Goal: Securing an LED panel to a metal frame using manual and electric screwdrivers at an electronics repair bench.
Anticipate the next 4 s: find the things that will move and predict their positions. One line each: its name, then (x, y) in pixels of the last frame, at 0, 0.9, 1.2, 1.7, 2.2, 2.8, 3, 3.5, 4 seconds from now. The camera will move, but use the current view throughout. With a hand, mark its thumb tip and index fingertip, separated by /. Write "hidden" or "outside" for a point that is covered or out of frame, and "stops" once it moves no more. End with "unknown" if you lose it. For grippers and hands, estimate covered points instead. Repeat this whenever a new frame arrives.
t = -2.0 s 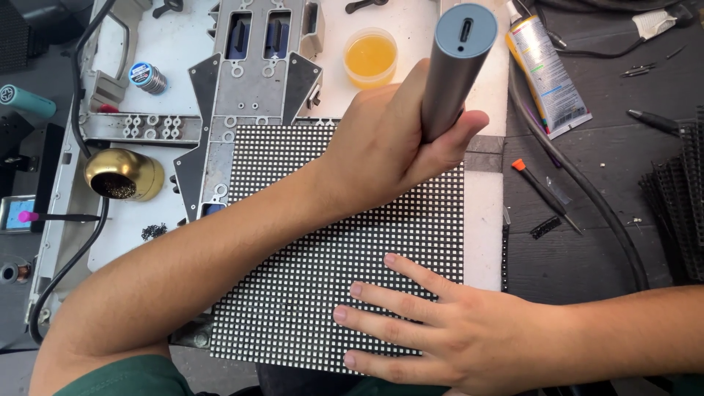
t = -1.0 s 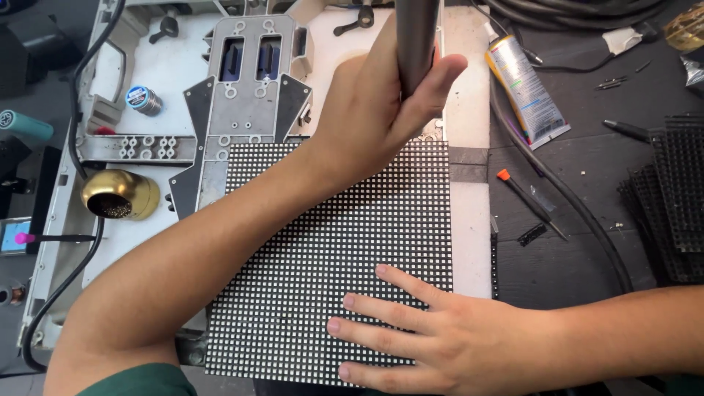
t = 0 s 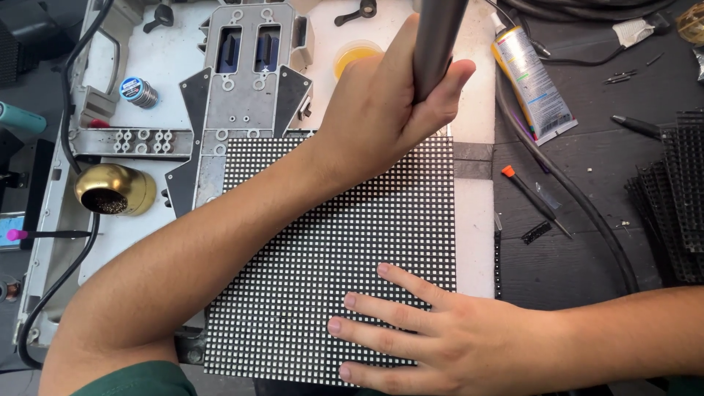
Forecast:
silver-grey electric screwdriver: (435, 49) (446, 42) (471, 39) (472, 40) (485, 48) (482, 47) (481, 45) (487, 46) (487, 47)
left hand: (463, 80)/(430, 63) (497, 54)/(462, 54) (517, 63)/(483, 63) (514, 60)/(486, 49) (522, 79)/(480, 70) (520, 76)/(483, 65) (518, 69)/(487, 64) (520, 75)/(492, 63) (520, 78)/(486, 66)

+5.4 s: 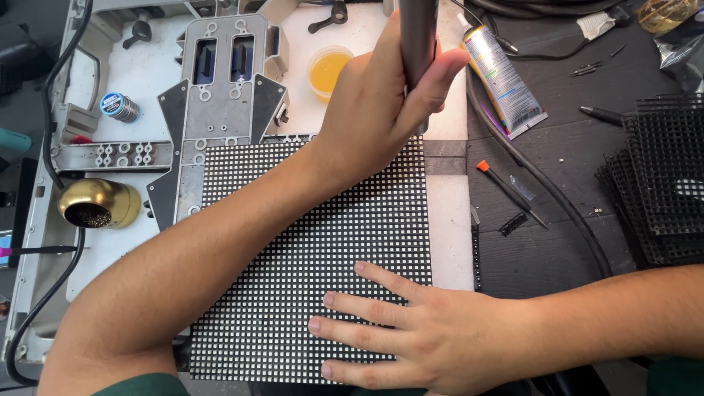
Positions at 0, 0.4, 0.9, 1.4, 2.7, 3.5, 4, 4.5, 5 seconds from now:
silver-grey electric screwdriver: (418, 46) (443, 45) (436, 42) (452, 38) (387, 34) (424, 87) (427, 88) (457, 96) (455, 89)
left hand: (455, 64)/(436, 52) (469, 68)/(447, 71) (476, 56)/(441, 54) (479, 45)/(433, 71) (438, 31)/(417, 12) (458, 112)/(449, 84) (460, 117)/(452, 87) (481, 132)/(481, 102) (472, 127)/(462, 109)
right hand: (386, 370)/(330, 370) (386, 368)/(329, 369) (385, 368)/(331, 370) outside/(332, 375) (401, 395)/(331, 374) outside/(331, 371) stops

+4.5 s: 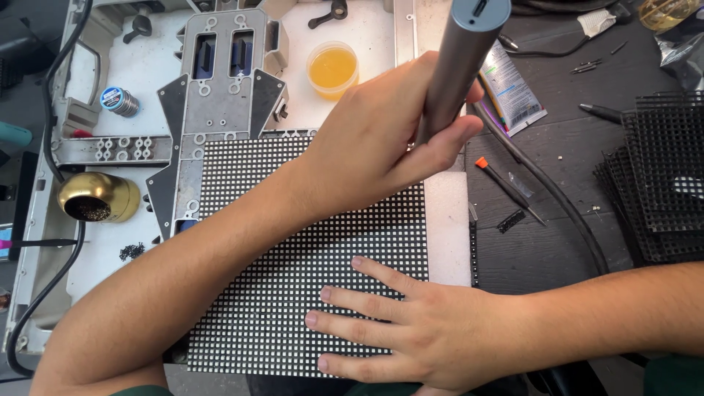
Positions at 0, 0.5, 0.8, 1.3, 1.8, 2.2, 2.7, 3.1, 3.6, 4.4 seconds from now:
silver-grey electric screwdriver: (450, 88) (448, 81) (442, 86) (445, 87) (409, 79) (430, 122) (442, 128) (449, 139) (458, 149) (462, 184)
left hand: (474, 124)/(474, 94) (464, 118)/(456, 101) (461, 124)/(450, 109) (461, 128)/(439, 110) (441, 118)/(432, 108) (461, 159)/(442, 140) (462, 170)/(447, 145) (468, 179)/(450, 143) (475, 189)/(446, 156) (478, 226)/(458, 181)
right hand: (406, 393)/(327, 362) outside/(325, 362) (405, 393)/(324, 363) outside/(322, 362) outside/(324, 362) outside/(325, 360) outside/(323, 359) outside/(325, 359) outside/(327, 359) outside/(326, 354)

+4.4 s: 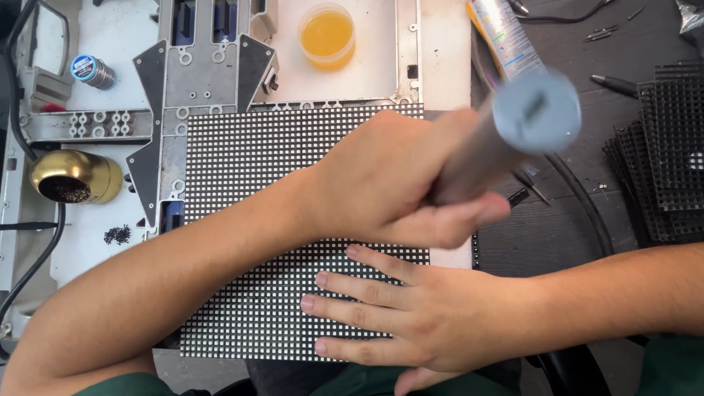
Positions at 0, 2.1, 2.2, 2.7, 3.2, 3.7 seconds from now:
silver-grey electric screwdriver: (475, 165) (285, 24) (215, 109) outside outside outside
right hand: (404, 395)/(323, 346) outside/(312, 353) outside/(308, 355) outside/(340, 282) (329, 338)/(276, 222) (261, 310)/(216, 200)

